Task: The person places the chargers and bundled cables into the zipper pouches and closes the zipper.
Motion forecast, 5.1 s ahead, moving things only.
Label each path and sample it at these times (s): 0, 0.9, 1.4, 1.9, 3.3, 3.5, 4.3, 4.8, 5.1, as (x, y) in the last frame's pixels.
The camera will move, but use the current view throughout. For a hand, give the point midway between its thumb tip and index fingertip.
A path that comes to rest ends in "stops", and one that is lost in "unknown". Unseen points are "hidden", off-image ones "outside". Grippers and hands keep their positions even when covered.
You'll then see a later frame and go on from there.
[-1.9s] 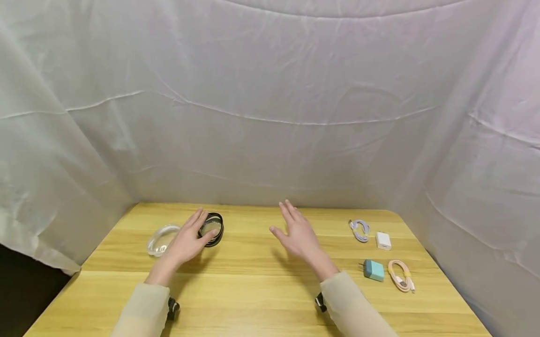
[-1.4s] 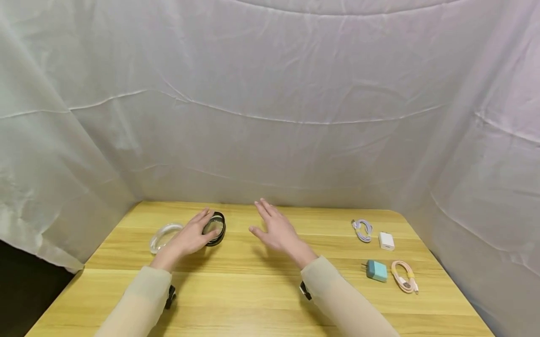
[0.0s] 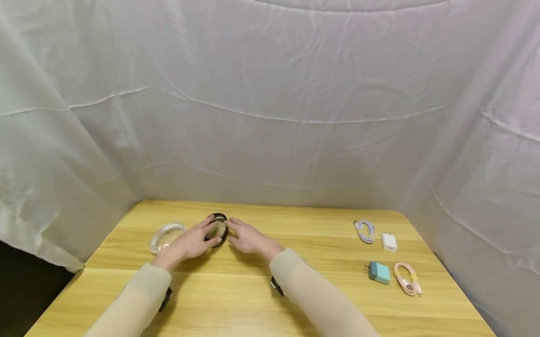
black-rimmed clear zipper pouch: (217, 229) (223, 235) (234, 241) (248, 245) (278, 273) stops
left hand: (221, 229) (228, 236) (238, 243) (252, 248) (277, 280) (277, 285) (278, 289) (278, 287) (278, 282)
right hand: (228, 229) (234, 233) (245, 239) (259, 244) (290, 272) (291, 277) (292, 278) (299, 273) (308, 271)

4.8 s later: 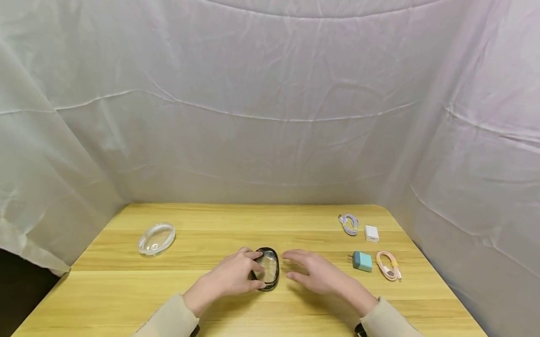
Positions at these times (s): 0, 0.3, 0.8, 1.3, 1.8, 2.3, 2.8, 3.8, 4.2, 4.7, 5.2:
coiled pink cable: (388, 266) (388, 266) (388, 266) (388, 266) (388, 266) (388, 266) (388, 266) (386, 265) (387, 264) (386, 260) (381, 250)
right hand: (286, 264) (294, 262) (311, 257) (332, 248) (352, 247) (367, 251) (374, 257) (380, 264) (381, 266) (381, 259) (376, 248)

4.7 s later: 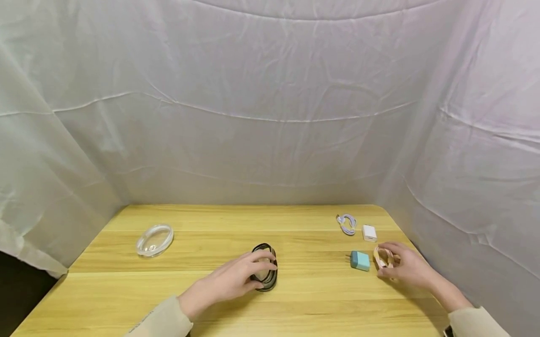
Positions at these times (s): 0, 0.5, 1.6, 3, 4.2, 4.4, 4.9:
coiled pink cable: (383, 259) (377, 249) (327, 241) (289, 260) (277, 272) (277, 273) (272, 271)
right hand: (378, 259) (373, 247) (323, 241) (286, 259) (273, 268) stops

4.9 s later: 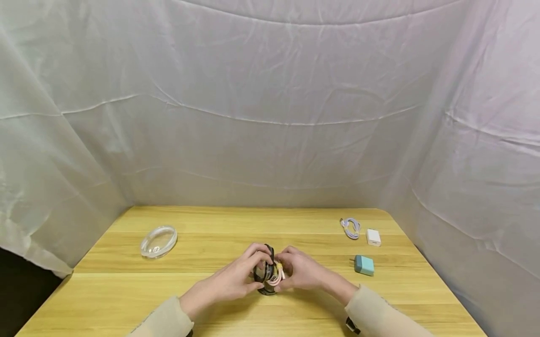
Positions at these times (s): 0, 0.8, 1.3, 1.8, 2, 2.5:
right hand: (275, 272) (274, 280) (274, 272) (283, 257) (289, 250) (313, 242)

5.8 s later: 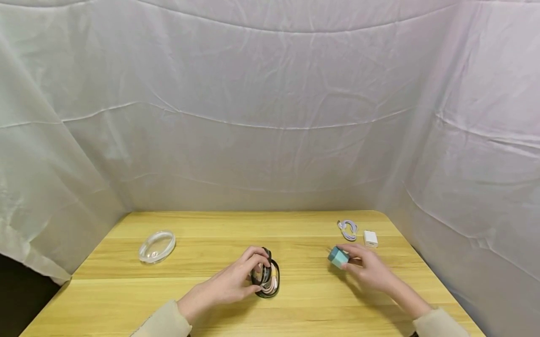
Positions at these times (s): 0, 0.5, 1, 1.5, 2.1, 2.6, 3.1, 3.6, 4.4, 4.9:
teal wall charger: (338, 257) (320, 259) (305, 263) (291, 268) (278, 271) (271, 274) (270, 274) (269, 272) stops
right hand: (340, 255) (322, 258) (307, 261) (292, 264) (277, 267) (272, 272) (271, 272) (271, 271) (275, 268) (285, 261)

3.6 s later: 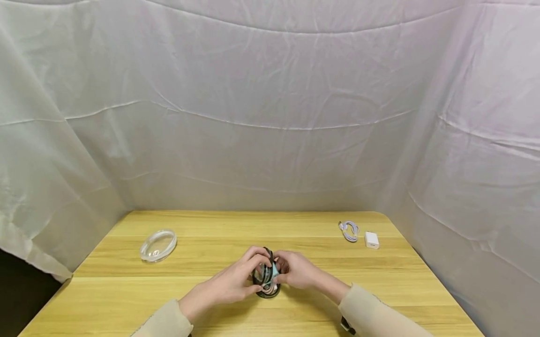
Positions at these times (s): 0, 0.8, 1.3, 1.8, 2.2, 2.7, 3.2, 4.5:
left hand: (268, 278) (269, 276) (273, 276) (274, 282) (272, 289) (267, 288) (261, 285) (267, 276)
right hand: (272, 271) (276, 268) (286, 261) (280, 250) (271, 253) (275, 256) (282, 260) (282, 268)

